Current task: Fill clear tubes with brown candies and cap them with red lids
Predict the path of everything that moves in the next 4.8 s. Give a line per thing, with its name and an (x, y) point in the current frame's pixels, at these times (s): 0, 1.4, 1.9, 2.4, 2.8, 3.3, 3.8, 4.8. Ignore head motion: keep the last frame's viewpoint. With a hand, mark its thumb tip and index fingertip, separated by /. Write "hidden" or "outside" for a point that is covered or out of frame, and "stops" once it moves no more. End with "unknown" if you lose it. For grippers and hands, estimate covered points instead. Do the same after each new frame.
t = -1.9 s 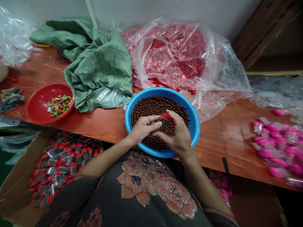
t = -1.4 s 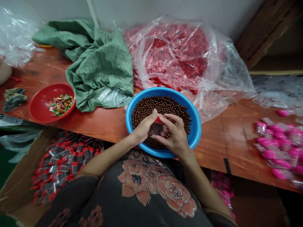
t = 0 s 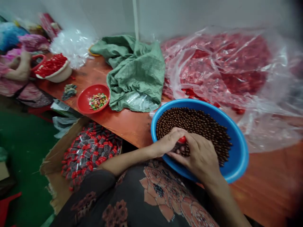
clear candy tube with red lid: (180, 145) (128, 119) stops
bunch of clear tubes: hidden (144, 101) (151, 88) (193, 121) (193, 126) (196, 128) stops
left hand: (182, 132)/(187, 134) (140, 106)/(143, 95) (145, 97)/(150, 83) (188, 113)/(202, 98) (200, 117)/(191, 110) (202, 133)/(197, 123) (184, 119)/(187, 110) (175, 146)/(178, 144)
right hand: (172, 151)/(182, 132) (144, 108)/(142, 91) (147, 95)/(148, 77) (205, 120)/(214, 104) (192, 139)/(194, 125) (205, 137)/(199, 136) (229, 138)/(233, 127) unknown

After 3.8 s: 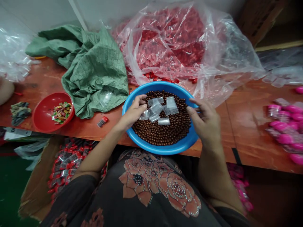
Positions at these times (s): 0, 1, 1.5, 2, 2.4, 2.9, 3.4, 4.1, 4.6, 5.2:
clear plastic tube: hidden (150, 129) (168, 128) (174, 125) (165, 119) (162, 120) (160, 119) (154, 122) (159, 123) (157, 122)
red flip lid: hidden hidden hidden hidden (233, 104) (177, 109) (185, 112) (157, 117) (159, 115) (154, 115)
left hand: (147, 105)/(148, 96) (151, 131)/(153, 129) (168, 133)/(171, 130) (170, 131)/(175, 125) (162, 128)/(167, 118) (162, 128)/(163, 119) (158, 127)/(161, 119) (159, 126)/(162, 118) (163, 127)/(165, 119) (160, 125)/(162, 117)

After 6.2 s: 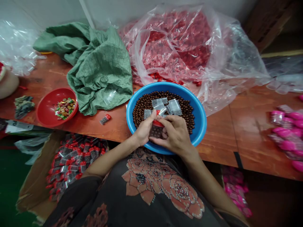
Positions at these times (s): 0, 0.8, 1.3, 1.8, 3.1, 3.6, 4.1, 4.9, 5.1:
clear plastic tube: (157, 130) (158, 135) (113, 119) hidden (113, 121) stops
red flip lid: (158, 122) (158, 127) (117, 118) hidden (118, 119) stops
clear plastic tube: hidden hidden hidden (152, 115) (163, 129) (167, 129) (174, 127) (167, 123) (165, 122)
red flip lid: hidden hidden hidden hidden hidden hidden hidden (171, 116) (184, 109)
left hand: (156, 108)/(168, 118) (159, 118)/(165, 117) (117, 112)/(117, 114) (146, 112)/(149, 115) (161, 131)/(164, 130) (164, 131)/(168, 129) (170, 131)/(175, 125) (166, 127)/(170, 120) (162, 123)/(166, 118)
right hand: (153, 135)/(158, 118) (150, 137)/(156, 121) (214, 121)/(214, 117) (197, 125)/(202, 120) (199, 109)/(195, 108) (193, 121)/(192, 120) (190, 125)/(190, 126) (177, 121)/(177, 109) (182, 117)/(183, 102)

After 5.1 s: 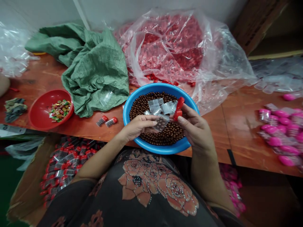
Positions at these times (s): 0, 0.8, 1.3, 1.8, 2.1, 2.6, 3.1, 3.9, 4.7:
clear plastic tube: (161, 122) (158, 125) (155, 128) (155, 129) (152, 127) (151, 130) (149, 128) (144, 129) (151, 129)
red flip lid: (178, 109) (170, 119) (158, 120) (155, 120) (153, 119) (153, 122) (154, 123) (151, 122) (157, 123)
left hand: (158, 124)/(162, 118) (157, 125)/(161, 119) (154, 111)/(160, 116) (152, 112)/(160, 110) (148, 109)/(160, 110) (150, 109)/(162, 113) (153, 113)/(162, 114) (142, 109)/(158, 111) (152, 111)/(163, 111)
right hand: (177, 117)/(178, 103) (167, 120)/(166, 115) (152, 131)/(156, 116) (150, 133)/(153, 117) (149, 135)/(152, 116) (158, 129)/(151, 117) (165, 124)/(157, 114) unknown

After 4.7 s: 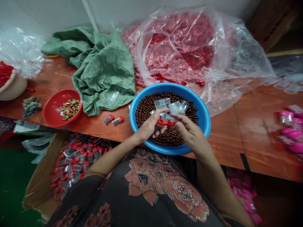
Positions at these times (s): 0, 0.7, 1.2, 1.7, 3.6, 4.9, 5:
clear plastic tube: (158, 129) (158, 127) (158, 133) (113, 124) hidden hidden hidden
red flip lid: (164, 122) (162, 118) (155, 124) (116, 122) hidden hidden hidden
red flip lid: hidden hidden hidden hidden (217, 94) (234, 119) (232, 122)
left hand: (159, 110)/(171, 110) (158, 111)/(166, 114) (157, 118)/(156, 109) (122, 118)/(122, 119) (166, 129)/(165, 128) (163, 130)/(165, 129) (165, 132)/(168, 131)
right hand: (173, 123)/(169, 114) (156, 134)/(162, 115) (153, 138)/(156, 125) (180, 121)/(187, 105) (213, 99)/(213, 95) (242, 114)/(230, 108) (258, 116)/(228, 112)

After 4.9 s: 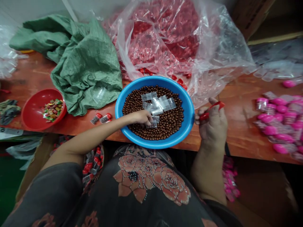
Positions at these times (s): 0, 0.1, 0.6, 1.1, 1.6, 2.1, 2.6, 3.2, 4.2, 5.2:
clear plastic tube: (153, 122) (156, 122) (166, 123) (165, 117) (154, 117) (152, 120) (152, 122) (154, 123) (150, 128) (146, 129)
red flip lid: (212, 111) (210, 113) (207, 116) (190, 112) (166, 116) (159, 114) (157, 116) (156, 116) (150, 120) (150, 122)
left hand: (150, 126)/(153, 125) (153, 127)/(155, 126) (164, 127)/(166, 125) (162, 120)/(164, 117) (152, 122)/(154, 117) (153, 123)/(157, 117) (152, 124)/(157, 118) (152, 124)/(153, 118) (147, 112)/(157, 115) (148, 109)/(157, 117)
right hand: (217, 105)/(209, 100) (231, 106)/(207, 104) (210, 115)/(209, 112) (185, 116)/(189, 103) (161, 122)/(160, 111) (163, 119)/(157, 107) (160, 119)/(155, 110) (147, 130)/(152, 107) (145, 133)/(146, 115) (141, 137)/(146, 113)

